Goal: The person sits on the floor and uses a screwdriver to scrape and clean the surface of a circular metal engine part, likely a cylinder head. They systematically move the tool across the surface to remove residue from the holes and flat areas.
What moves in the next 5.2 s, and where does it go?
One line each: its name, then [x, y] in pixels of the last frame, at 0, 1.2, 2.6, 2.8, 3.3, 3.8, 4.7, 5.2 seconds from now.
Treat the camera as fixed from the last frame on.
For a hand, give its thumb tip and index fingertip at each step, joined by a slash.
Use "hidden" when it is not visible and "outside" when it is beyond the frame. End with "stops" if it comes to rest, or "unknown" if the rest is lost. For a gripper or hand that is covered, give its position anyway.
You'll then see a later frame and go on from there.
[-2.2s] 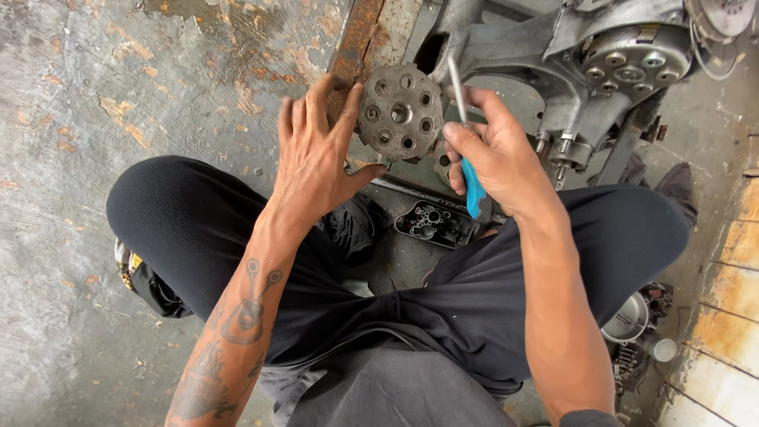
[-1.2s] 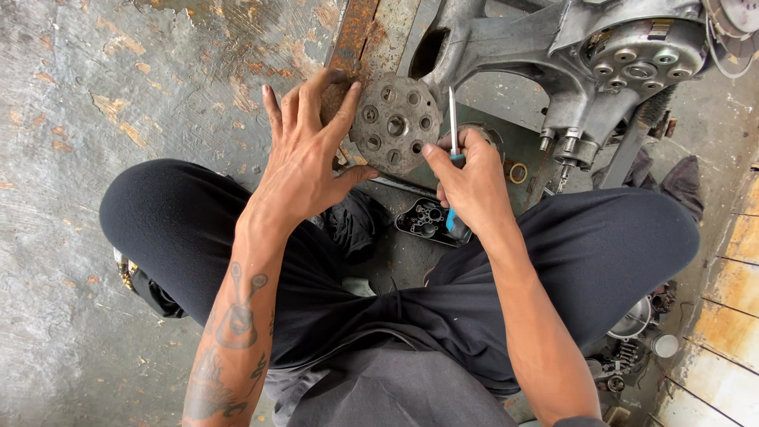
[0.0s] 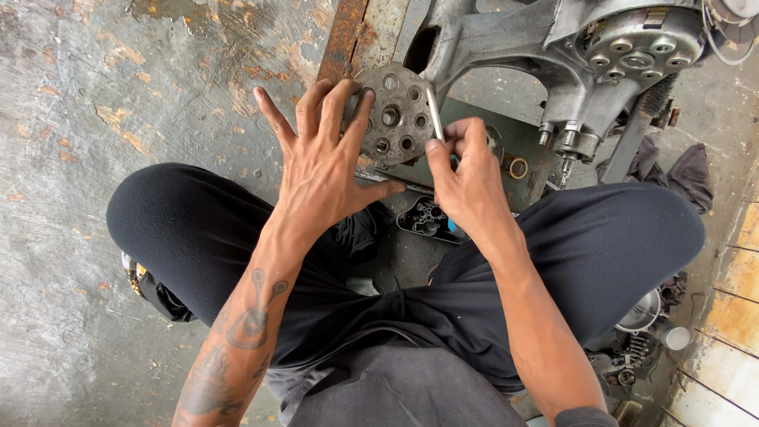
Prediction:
blue-handled flathead screwdriver: [444, 154] [438, 143] [438, 120] [434, 123] [437, 119] [439, 117] [425, 125] [459, 109]
left hand: [404, 190]/[369, 93] [391, 184]/[392, 111] [387, 184]/[381, 104] [387, 183]/[382, 103] [386, 180]/[381, 102] [387, 181]/[381, 104] [385, 183]/[383, 105] [392, 182]/[387, 101]
right hand: [431, 143]/[443, 142] [431, 142]/[430, 134] [434, 119]/[417, 93] [437, 126]/[416, 100] [439, 120]/[415, 94] [436, 117]/[418, 89] [426, 128]/[413, 98] [448, 108]/[446, 79]

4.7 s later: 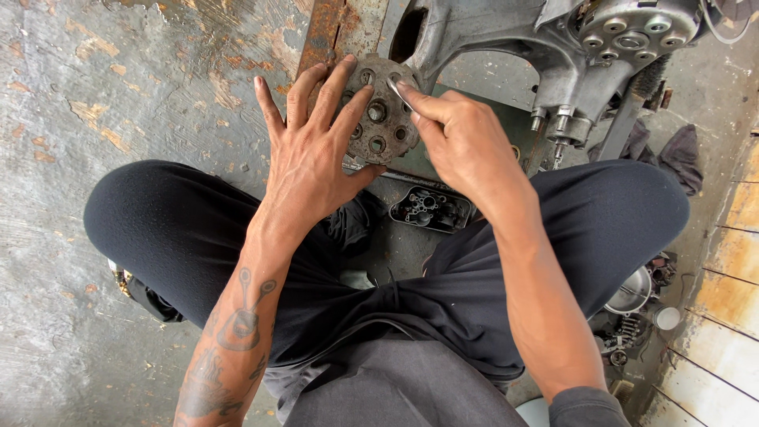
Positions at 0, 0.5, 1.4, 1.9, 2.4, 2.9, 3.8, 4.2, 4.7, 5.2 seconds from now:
blue-handled flathead screwdriver: [415, 113] [450, 95] [437, 143] [449, 132] [440, 139] [441, 138] [448, 128] [451, 120] [447, 147] [434, 127]
round metal clutch plate with holes and center shaft: [377, 111] [379, 110] [381, 97] [381, 101] [380, 91] [380, 92] [380, 95] [384, 95] [381, 96] [381, 105]
left hand: [376, 175]/[370, 93] [383, 173]/[374, 88] [355, 159]/[362, 74] [384, 153]/[367, 86] [385, 145]/[372, 82] [380, 152]/[370, 84] [372, 153]/[371, 85] [384, 168]/[359, 69] [371, 155]/[367, 68] [384, 168]/[366, 71]
right hand: [417, 116]/[401, 85] [439, 94]/[436, 63] [408, 125]/[424, 136] [438, 119]/[439, 113] [433, 134]/[422, 106] [435, 131]/[424, 109] [443, 128]/[425, 103] [438, 120]/[435, 93] [440, 110]/[432, 124] [426, 114]/[424, 96]

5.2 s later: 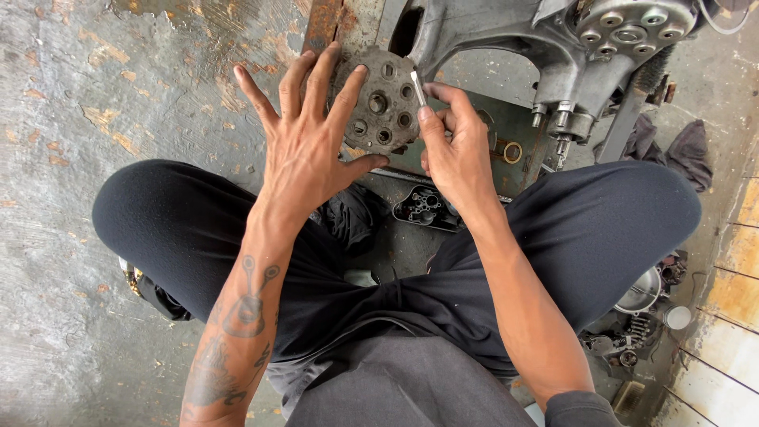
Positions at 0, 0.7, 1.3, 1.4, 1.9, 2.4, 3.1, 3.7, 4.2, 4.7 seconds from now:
blue-handled flathead screwdriver: [432, 123] [438, 134] [435, 159] [432, 160] [440, 140] [442, 144] [439, 139] [435, 136] [433, 145] [415, 150]
left hand: [383, 164]/[363, 68] [371, 162]/[371, 80] [387, 154]/[376, 81] [375, 160]/[376, 84] [373, 152]/[375, 85] [369, 158]/[374, 85] [377, 159]/[379, 89] [360, 157]/[351, 71] [348, 144]/[354, 79] [363, 140]/[342, 66]
right hand: [423, 110]/[421, 92] [428, 108]/[429, 119] [427, 155]/[415, 139] [424, 155]/[412, 142] [430, 141]/[416, 128] [431, 144]/[415, 128] [433, 127]/[430, 139] [418, 117]/[424, 85] [413, 123]/[425, 124] [405, 145]/[393, 119]

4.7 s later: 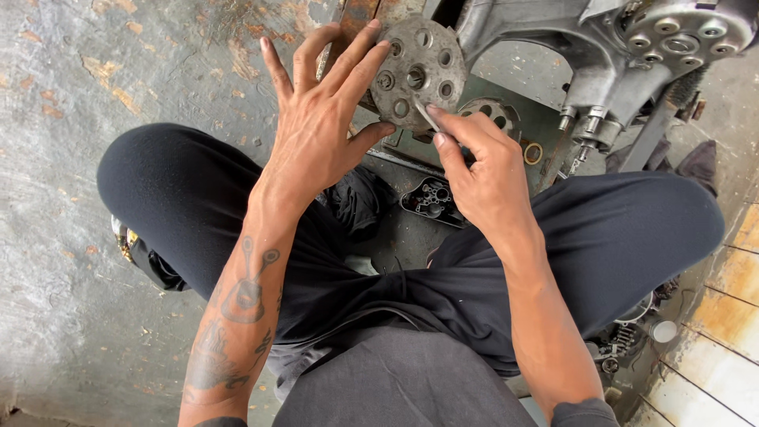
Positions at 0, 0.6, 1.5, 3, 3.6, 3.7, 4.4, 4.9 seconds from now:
blue-handled flathead screwdriver: [451, 142] [439, 133] [438, 122] [462, 156] [473, 128] [470, 115] [472, 124] [465, 135]
left hand: [392, 125]/[385, 44] [389, 135]/[392, 60] [384, 136]/[392, 58] [393, 138]/[410, 44] [384, 129]/[402, 64] [390, 126]/[394, 46] [399, 134]/[380, 68] [393, 138]/[390, 40]
right hand: [440, 136]/[431, 107] [430, 128]/[415, 102] [443, 126]/[420, 116] [458, 133]/[457, 103] [452, 111]/[456, 88] [456, 106]/[455, 80] [454, 104]/[458, 93] [451, 115]/[457, 110]

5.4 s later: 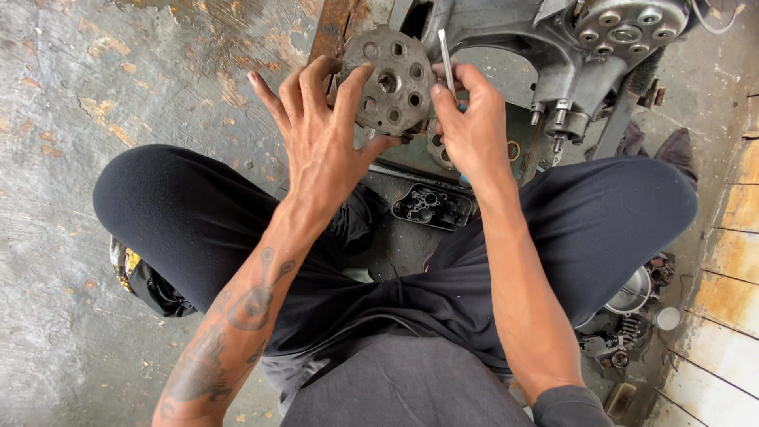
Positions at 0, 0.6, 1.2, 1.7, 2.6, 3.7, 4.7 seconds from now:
blue-handled flathead screwdriver: [454, 104] [456, 116] [443, 150] [437, 128] [477, 98] [528, 166] [499, 153]
left hand: [393, 145]/[364, 67] [381, 146]/[361, 65] [391, 140]/[381, 74] [386, 136]/[378, 73] [394, 135]/[389, 67] [465, 114]/[467, 97] [362, 166]/[354, 148]
right hand: [436, 86]/[429, 74] [438, 94]/[446, 85] [440, 131]/[441, 105] [430, 127]/[424, 98] [473, 104]/[452, 72] [487, 170]/[496, 173] [386, 166]/[385, 153]

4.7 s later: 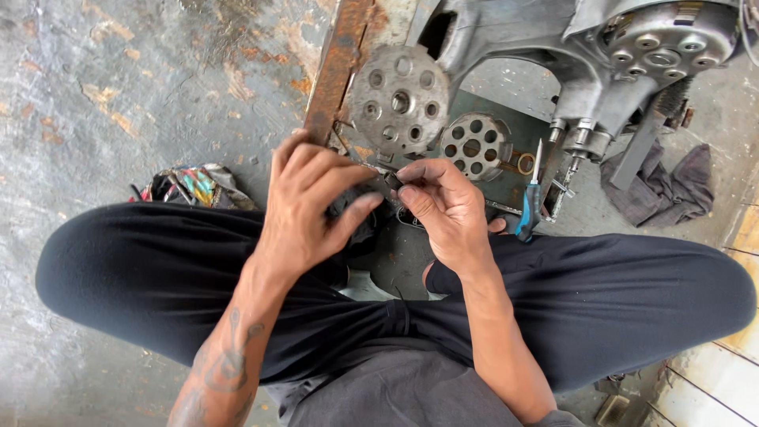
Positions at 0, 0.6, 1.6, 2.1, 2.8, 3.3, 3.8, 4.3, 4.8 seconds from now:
small dark piece of sandpaper: [390, 180] [396, 168] [431, 107] [433, 115] [463, 132] [467, 131] [460, 135] [457, 137] [455, 144]
left hand: [380, 196]/[373, 175] [395, 166]/[380, 178] [392, 106]/[372, 54] [393, 110]/[372, 57] [464, 140]/[458, 131] [458, 127]/[453, 123] [452, 140]/[452, 125] [450, 138]/[447, 135] [448, 151]/[448, 149]
right hand: [404, 191]/[403, 177] [398, 174]/[399, 161] [435, 112]/[432, 113] [456, 109]/[444, 116] [472, 141]/[465, 136] [481, 136]/[467, 140] [470, 142]/[460, 141] [462, 145]/[462, 139] [464, 148]/[456, 143]

